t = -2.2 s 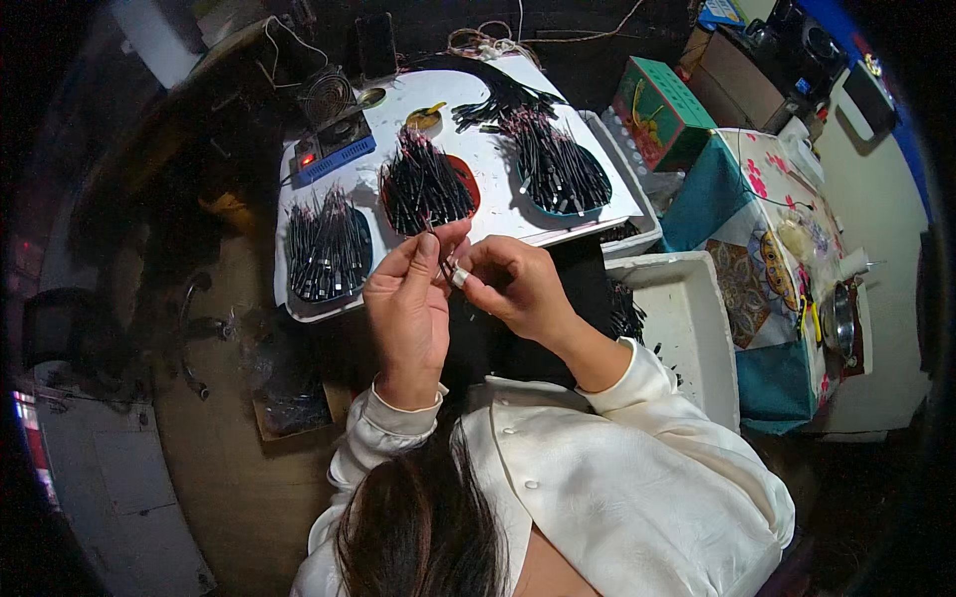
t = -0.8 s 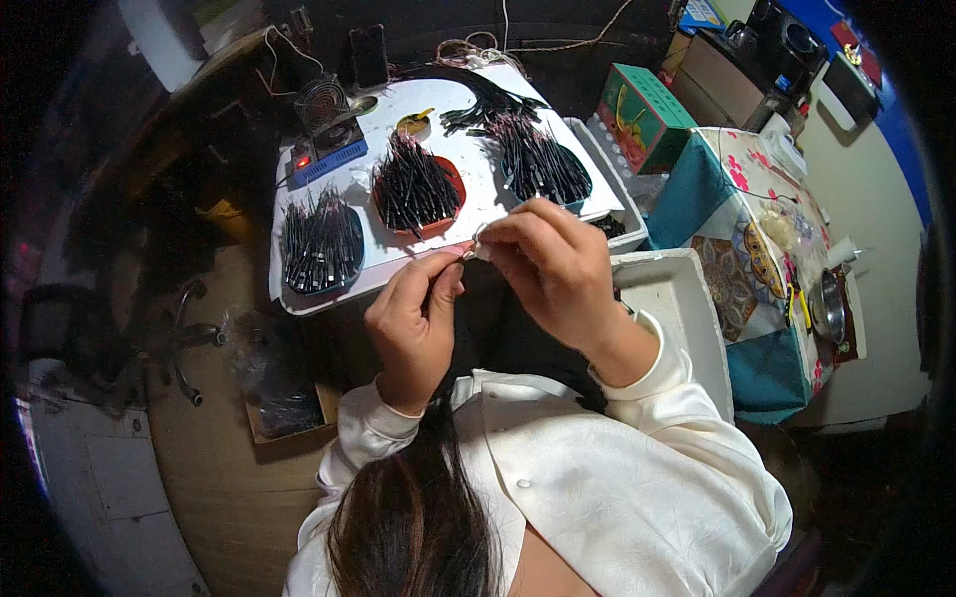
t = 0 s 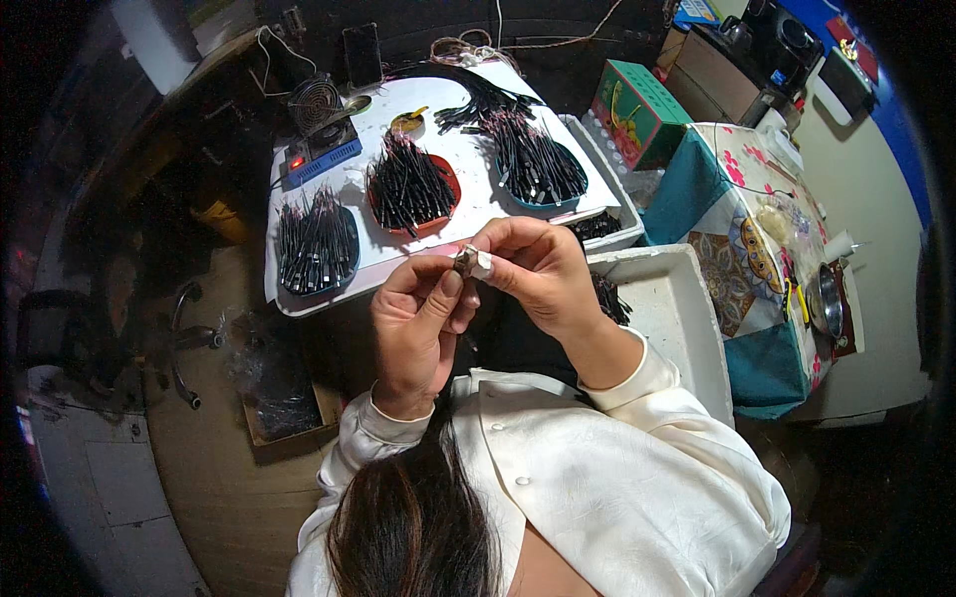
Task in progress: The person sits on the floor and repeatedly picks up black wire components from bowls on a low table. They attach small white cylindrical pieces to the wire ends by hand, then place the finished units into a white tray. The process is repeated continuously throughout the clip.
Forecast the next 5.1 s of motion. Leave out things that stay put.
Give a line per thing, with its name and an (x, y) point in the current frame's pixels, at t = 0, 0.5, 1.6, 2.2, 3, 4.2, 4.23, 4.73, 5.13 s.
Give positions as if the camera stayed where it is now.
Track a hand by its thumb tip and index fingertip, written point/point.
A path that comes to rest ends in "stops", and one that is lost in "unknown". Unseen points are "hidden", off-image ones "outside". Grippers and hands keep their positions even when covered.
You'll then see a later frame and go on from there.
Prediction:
bunch of black cables: (462, 291) (466, 297) (481, 293) (469, 274) (460, 242) (464, 286) (464, 286) (465, 289) (478, 287)
left hand: (448, 276)/(458, 262) (447, 292)/(462, 276) (476, 287)/(482, 275) (470, 265)/(476, 261) (442, 226)/(447, 208) (463, 253)/(466, 242) (463, 253)/(466, 242) (463, 257)/(468, 245) (476, 269)/(489, 262)
right hand: (481, 265)/(469, 253) (490, 270)/(468, 264) (490, 262)/(479, 266) (564, 135)/(569, 135) (486, 220)/(476, 209) (482, 247)/(477, 238) (482, 247)/(476, 238) (487, 247)/(477, 241) (496, 249)/(480, 248)

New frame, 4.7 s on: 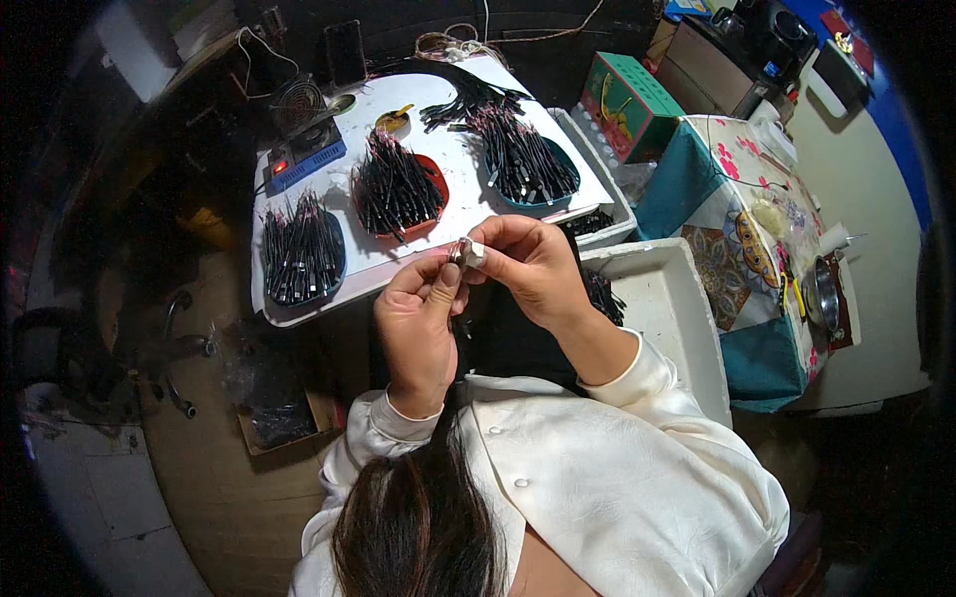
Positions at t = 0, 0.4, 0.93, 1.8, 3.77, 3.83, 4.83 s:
bunch of black cables: (456, 298) (469, 296) (437, 277) (419, 288) (478, 296) (478, 297) (486, 313)
left hand: (452, 265)/(457, 251) (466, 277)/(479, 268) (435, 265)/(445, 261) (419, 271)/(428, 271) (475, 264)/(481, 249) (477, 266)/(482, 248) (490, 283)/(501, 267)
right hand: (477, 255)/(467, 248) (486, 256)/(470, 255) (484, 92)/(491, 95) (488, 94)/(497, 88) (509, 268)/(510, 259) (513, 268)/(515, 257) (524, 265)/(513, 255)

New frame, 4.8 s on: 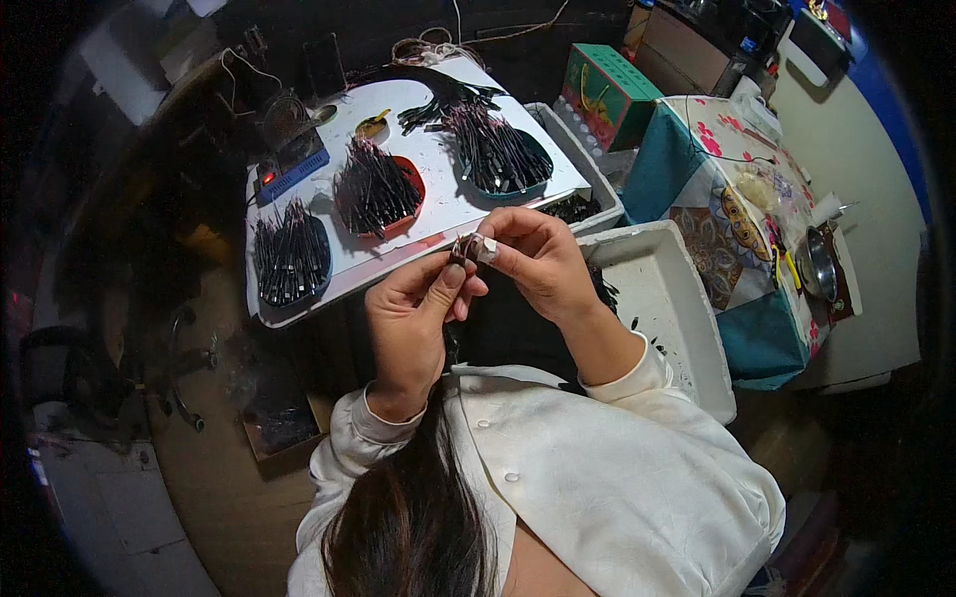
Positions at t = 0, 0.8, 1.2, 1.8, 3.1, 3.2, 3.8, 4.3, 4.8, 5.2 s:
bunch of black cables: (454, 296) (466, 303) (473, 310) (476, 308) (476, 327) (477, 328) (495, 315) (492, 328) (489, 332) (474, 348)
left hand: (455, 266)/(466, 251) (467, 280)/(482, 265) (477, 289)/(492, 281) (482, 288)/(493, 281) (482, 313)/(493, 318) (484, 316)/(495, 321) (491, 326)/(493, 315) (485, 332)/(489, 325) (484, 334)/(491, 328) (473, 349)/(482, 345)
right hand: (487, 246)/(476, 238) (499, 256)/(487, 248) (496, 261)/(480, 253) (491, 267)/(469, 257) (530, 306)/(514, 275) (523, 315)/(509, 287) (517, 308)/(512, 311) (511, 328)/(515, 317) (515, 331)/(509, 311) (514, 337)/(502, 312)

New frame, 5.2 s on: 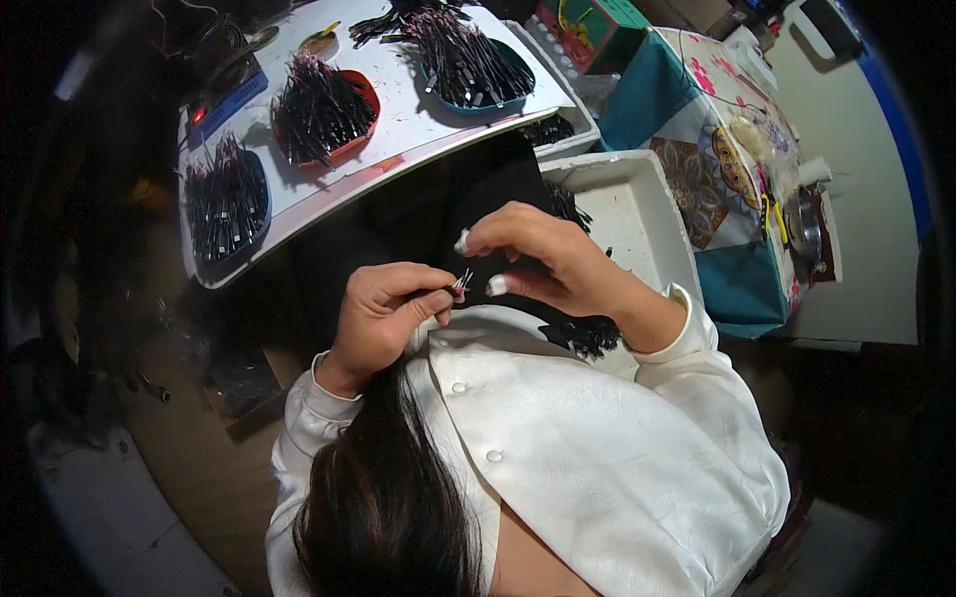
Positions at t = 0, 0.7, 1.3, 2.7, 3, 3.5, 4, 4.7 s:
bunch of black cables: (447, 296) (439, 303) (462, 306) (473, 315) (461, 308) (442, 272) (254, 69) (249, 151)
left hand: (446, 297)/(456, 292) (440, 290)/(449, 283) (461, 307)/(474, 301) (468, 314)/(486, 301) (455, 310)/(469, 295) (438, 279)/(447, 267) (283, 22)/(287, 22) (290, 66)/(290, 62)
right hand: (496, 281)/(481, 252) (500, 250)/(492, 220) (499, 295)/(489, 293) (494, 324)/(500, 298) (494, 310)/(494, 287) (461, 262)/(469, 256) (447, 177)/(434, 164) (411, 203)/(405, 190)

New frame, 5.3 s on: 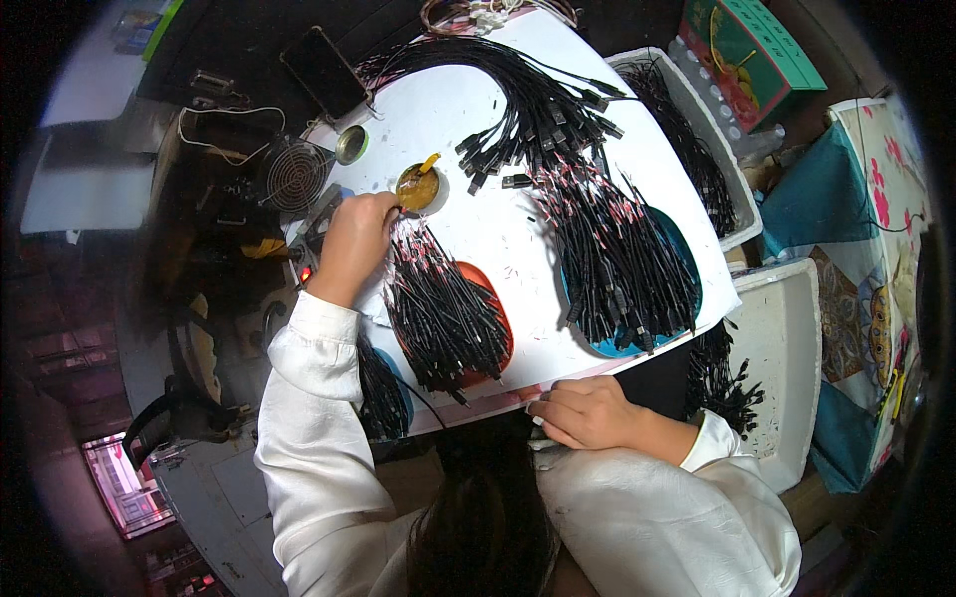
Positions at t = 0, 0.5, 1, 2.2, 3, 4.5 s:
bunch of black cables: (373, 336) (364, 355) (349, 365) (352, 361) (347, 417) hidden
left hand: (392, 212)/(392, 206) (349, 224)/(347, 218) (308, 239)/(307, 234) (310, 232)/(311, 232) (245, 339)/(244, 314) (383, 340)/(368, 346)
right hand: (545, 422)/(538, 407) (549, 415)/(541, 405) (550, 411)/(541, 401) (550, 411)/(541, 402) (552, 451)/(545, 437) (712, 377)/(723, 379)

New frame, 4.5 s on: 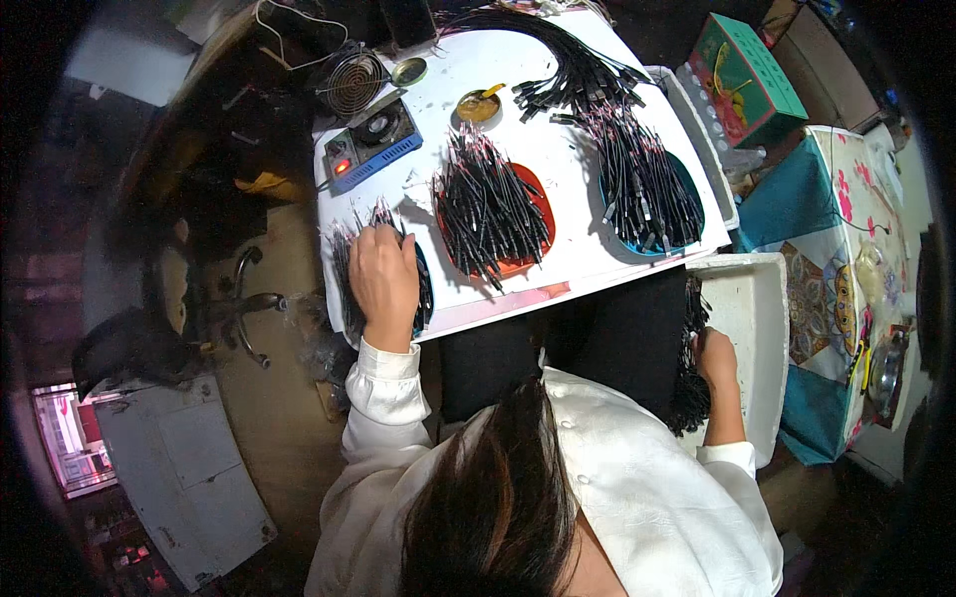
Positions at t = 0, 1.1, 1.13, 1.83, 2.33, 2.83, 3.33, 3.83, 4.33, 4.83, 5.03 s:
short black cable with silver plug: hidden hidden hidden (388, 238) (362, 257) (496, 342) (461, 306) (506, 356) (522, 382) (526, 390) (528, 388)
short black cable: hidden hidden hidden (468, 194) (479, 231) (483, 241) (492, 298) (518, 348) (527, 383) (530, 390) (533, 388)
left hand: (410, 240)/(393, 243) (409, 238)/(399, 242) (409, 238)/(399, 242) (410, 232)/(401, 239) (356, 231)/(358, 230) (483, 299)/(495, 301) (443, 277)/(456, 266) (494, 318)/(502, 306) (512, 347)/(517, 329) stops
right hand: (694, 337)/(704, 342) (477, 200)/(468, 188) (476, 201)/(468, 190) (470, 194)/(476, 188) (476, 234)/(494, 228) (470, 225)/(493, 218) (516, 325)/(522, 313) (542, 355)/(550, 340) (543, 326)/(543, 314) (546, 340)/(533, 325) (547, 338)/(532, 322)

